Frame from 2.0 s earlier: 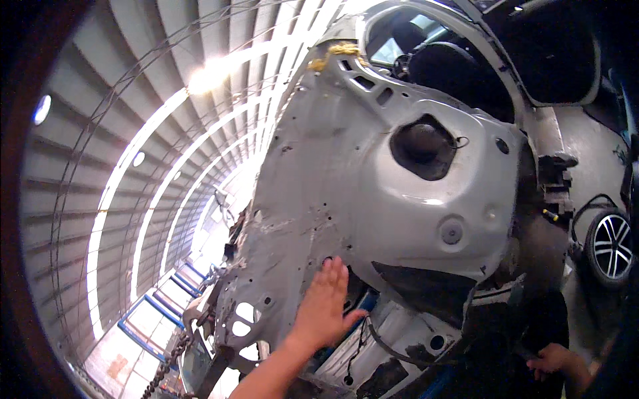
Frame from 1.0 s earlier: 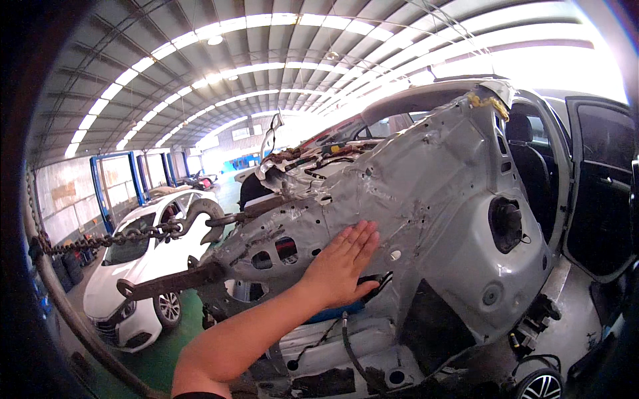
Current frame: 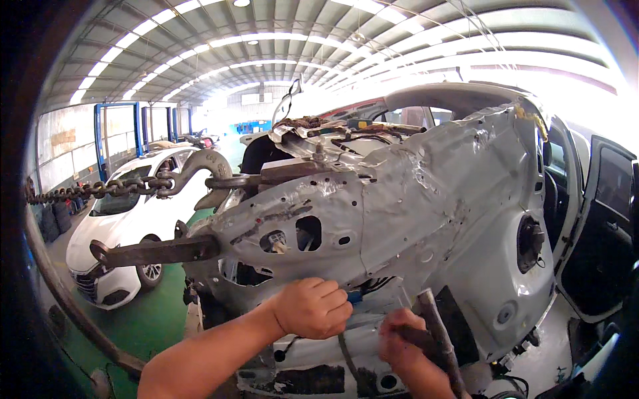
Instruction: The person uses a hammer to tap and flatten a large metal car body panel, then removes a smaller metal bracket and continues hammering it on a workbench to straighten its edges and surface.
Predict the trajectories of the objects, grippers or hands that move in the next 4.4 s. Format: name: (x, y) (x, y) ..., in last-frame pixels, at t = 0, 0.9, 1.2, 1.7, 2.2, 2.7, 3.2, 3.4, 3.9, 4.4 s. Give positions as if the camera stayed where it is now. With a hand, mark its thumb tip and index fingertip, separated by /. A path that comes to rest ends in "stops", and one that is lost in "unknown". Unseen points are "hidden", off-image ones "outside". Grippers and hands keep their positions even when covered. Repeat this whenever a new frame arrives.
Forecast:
body hammer: (429, 339) (389, 266) (383, 272) (429, 294) (440, 258) (448, 284) (414, 374) (416, 390) outside outside
left hand: (340, 318)/(337, 310) (336, 314)/(342, 303) (342, 303)/(357, 279) (344, 303)/(371, 261) (338, 300)/(371, 260) (334, 298)/(366, 260) (343, 297)/(372, 258) (383, 311)/(412, 266) (481, 238)/(490, 194) (429, 251)/(452, 210)
right hand: (383, 318)/(386, 317) (384, 297)/(390, 304) (376, 297)/(383, 299) (418, 321)/(428, 309) (426, 287)/(430, 283) (422, 302)/(425, 297) (398, 394)/(403, 389) outside outside outside

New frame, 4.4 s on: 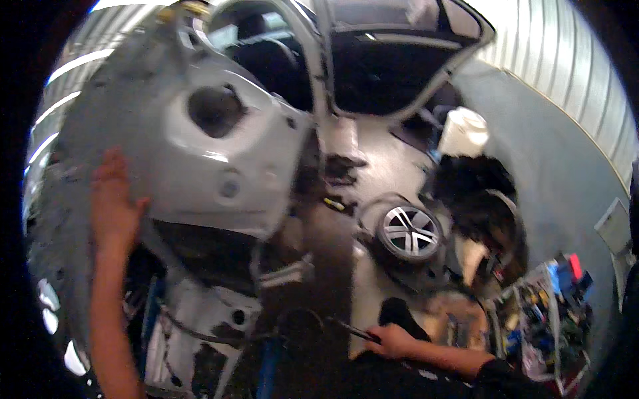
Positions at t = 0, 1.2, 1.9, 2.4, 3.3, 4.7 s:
left hand: (136, 200)/(121, 154) (372, 353)/(364, 349) (388, 321)/(383, 325) (453, 271)/(452, 272) (392, 322)/(389, 325) (306, 282)/(299, 281)
right hand: (365, 345)/(369, 337) (408, 276)/(409, 275) (366, 243)/(362, 245) (419, 226)/(417, 229) (393, 267)/(389, 263) (393, 256)/(388, 258)

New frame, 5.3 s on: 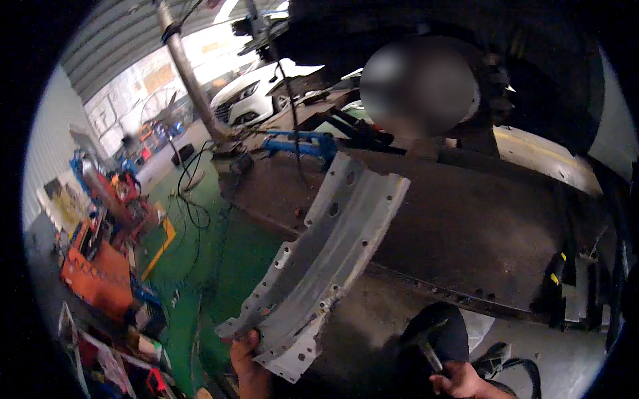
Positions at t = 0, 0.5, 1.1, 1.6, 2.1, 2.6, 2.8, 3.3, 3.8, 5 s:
body hammer: (429, 352) (437, 329) (351, 362) (365, 294) (384, 301) (459, 311) (477, 328) (468, 335) (469, 333) (464, 327)
curved gray metal bracket with holes: (318, 264) (331, 307) (325, 334) (304, 325) (334, 321) (355, 310) (364, 300) (373, 299) (380, 305) (371, 299)
left hand: (253, 337)/(256, 313) (275, 373)/(277, 349) (287, 369)/(285, 355) (280, 372)/(259, 343) (318, 348)/(332, 345) (324, 323)/(338, 331) (338, 314)/(347, 328) (347, 319)/(353, 332) (349, 331)/(349, 342) (348, 326)/(360, 326)
right hand: (432, 379)/(437, 380) (407, 349)/(411, 333) (362, 353)/(352, 331) (347, 328)/(355, 330) (363, 338)/(369, 344) (452, 324)/(438, 338) (475, 339)/(464, 356) (469, 340)/(462, 359) (469, 337)/(461, 359) (464, 333)/(457, 352)

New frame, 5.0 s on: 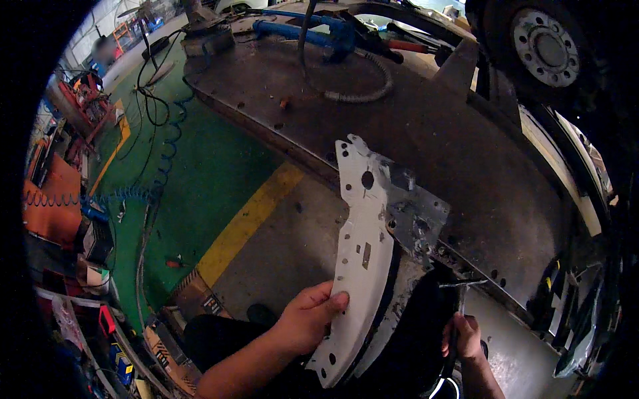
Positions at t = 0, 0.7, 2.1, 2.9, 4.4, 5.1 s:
body hammer: (460, 305) (390, 307) (539, 276) (534, 289) (516, 315) (515, 275)
curved gray metal bracket with holes: (374, 254) (356, 272) (432, 261) (381, 270) (432, 309) (420, 261)
left hand: (342, 293)/(355, 292) (370, 320)/(363, 291) (392, 253)/(396, 244) (390, 264)/(420, 272) (347, 298)/(398, 272) (407, 265)/(399, 245)
right hand: (460, 313)/(447, 332) (370, 348)/(387, 309) (519, 291)/(519, 294) (505, 315)/(515, 299) (503, 316)/(501, 315) (501, 283)/(502, 284)

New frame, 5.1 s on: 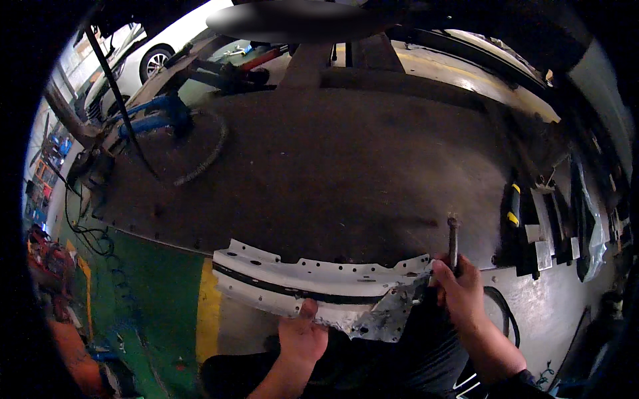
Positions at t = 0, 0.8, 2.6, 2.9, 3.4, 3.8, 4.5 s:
body hammer: (453, 246) (424, 265) (432, 240) (422, 243) (404, 259) (431, 257) (463, 253)
curved gray metal bracket with holes: (321, 294) (325, 285) (337, 282) stops
left hand: (309, 305)/(302, 283) (332, 297)/(325, 287) (333, 291)/(328, 287) (338, 291)/(327, 286) (332, 292)/(325, 286) (332, 293)/(326, 287) (333, 294)/(323, 281)
right hand: (437, 266)/(442, 262) (447, 300)/(445, 269) (454, 276)/(432, 241) (448, 276)/(431, 238) (454, 284)/(433, 251) (466, 284)/(455, 249) (485, 285)/(479, 264)

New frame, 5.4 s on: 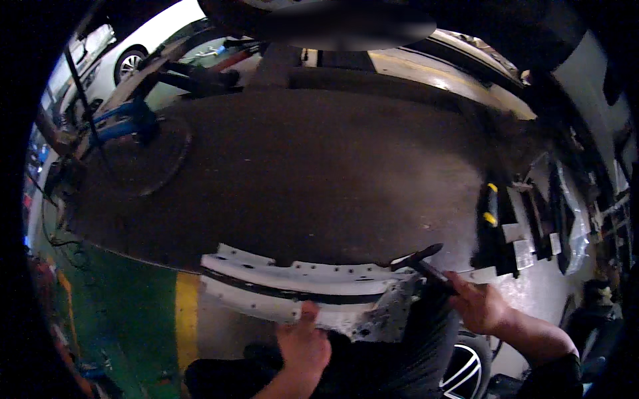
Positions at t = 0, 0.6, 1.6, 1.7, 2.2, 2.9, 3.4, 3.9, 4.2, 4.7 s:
body hammer: (427, 269) (354, 262) (339, 242) (329, 248) (349, 237) (447, 267) (442, 260) (413, 228) (406, 226) (430, 239)
curved gray metal bracket with holes: (310, 294) (321, 303) (319, 302) (320, 300) (320, 300) (296, 305) (277, 350) (237, 354) (270, 337) (302, 345)
left hand: (312, 309)/(298, 296) (322, 313)/(314, 297) (315, 308)/(310, 298) (315, 309)/(310, 297) (317, 309)/(314, 298) (294, 339)/(301, 315) (243, 375)/(276, 353) (211, 358)/(252, 370) (230, 329)/(273, 301) (283, 359)/(278, 306)
right hand: (460, 301)/(455, 273) (399, 283)/(382, 245) (369, 270)/(355, 229) (366, 271)/(349, 235) (373, 266)/(360, 228) (450, 298)/(446, 293) (450, 282)/(458, 265) (433, 251)/(443, 236) (424, 247)/(433, 231) (328, 363)/(326, 350)

